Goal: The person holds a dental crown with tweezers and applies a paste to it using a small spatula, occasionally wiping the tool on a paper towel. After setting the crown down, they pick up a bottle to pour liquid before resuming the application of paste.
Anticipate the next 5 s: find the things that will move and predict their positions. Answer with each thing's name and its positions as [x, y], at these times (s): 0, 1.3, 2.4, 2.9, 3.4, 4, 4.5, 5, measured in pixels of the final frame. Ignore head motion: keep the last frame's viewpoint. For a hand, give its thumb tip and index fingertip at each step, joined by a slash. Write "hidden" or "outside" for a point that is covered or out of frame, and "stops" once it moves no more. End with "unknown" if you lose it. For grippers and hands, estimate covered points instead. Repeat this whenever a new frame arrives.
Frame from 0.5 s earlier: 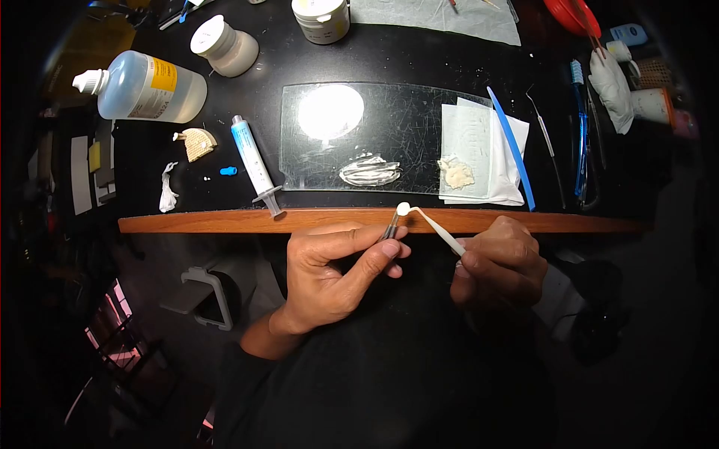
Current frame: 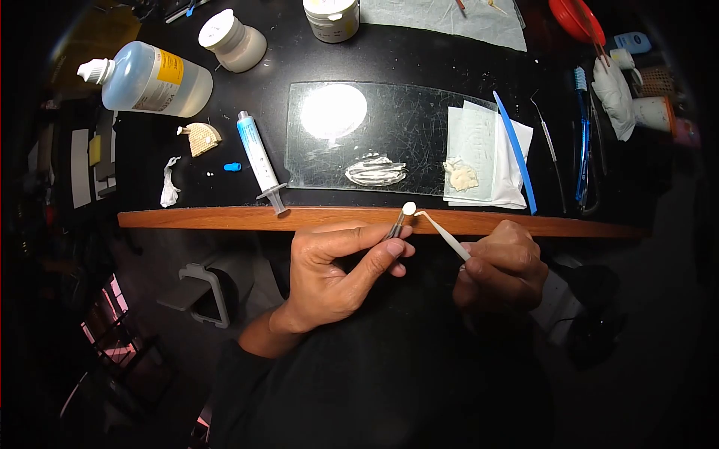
metal tweezers: [395, 230] [390, 230] [389, 255] [391, 255] [380, 232] [362, 244] [400, 236] [397, 240]
white dental crown: [409, 209] [403, 212] [399, 248] [400, 248] [391, 206] [400, 196] [413, 212] [411, 217]
small white dental spatula: [463, 253] [468, 248] [463, 273] [464, 271] [481, 253] [469, 240] [488, 245] [481, 252]
left hand: [396, 244]/[406, 229] [397, 243]/[405, 225] [406, 257]/[406, 239] [406, 257]/[406, 239] [381, 246]/[397, 235] [350, 205]/[394, 230] [401, 246]/[409, 231] [400, 250]/[400, 225]
right hand: [455, 261]/[466, 265] [459, 263]/[473, 255] [462, 278]/[469, 282] [464, 277]/[470, 281] [478, 258]/[490, 253] [469, 249]/[471, 240] [485, 253]/[494, 242] [479, 261]/[486, 258]

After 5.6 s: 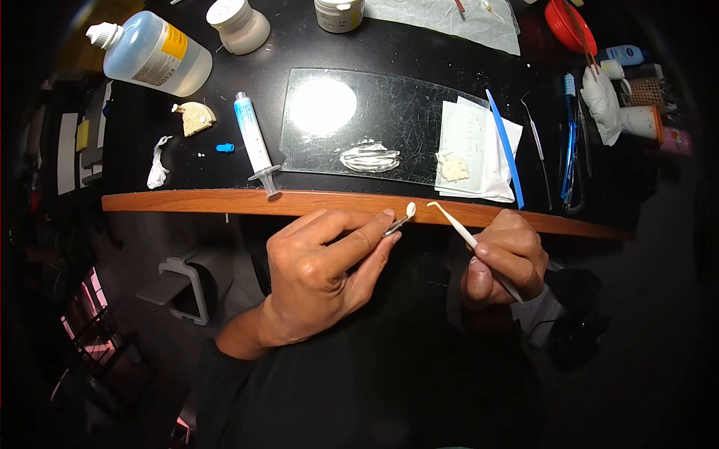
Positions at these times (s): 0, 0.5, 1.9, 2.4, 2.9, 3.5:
metal tweezers: [390, 231] [400, 229] hidden [409, 216] stops
white dental crown: [411, 209] [425, 213] hidden [428, 204] stops
small white dental spatula: [474, 245] [492, 238] [474, 236] [473, 237] [472, 241] [497, 214]
right hand: [471, 253]/[478, 251] [494, 252]/[499, 237] [475, 241]/[475, 242] [472, 243]/[474, 245] [471, 246]/[471, 251] [497, 219]/[497, 210]

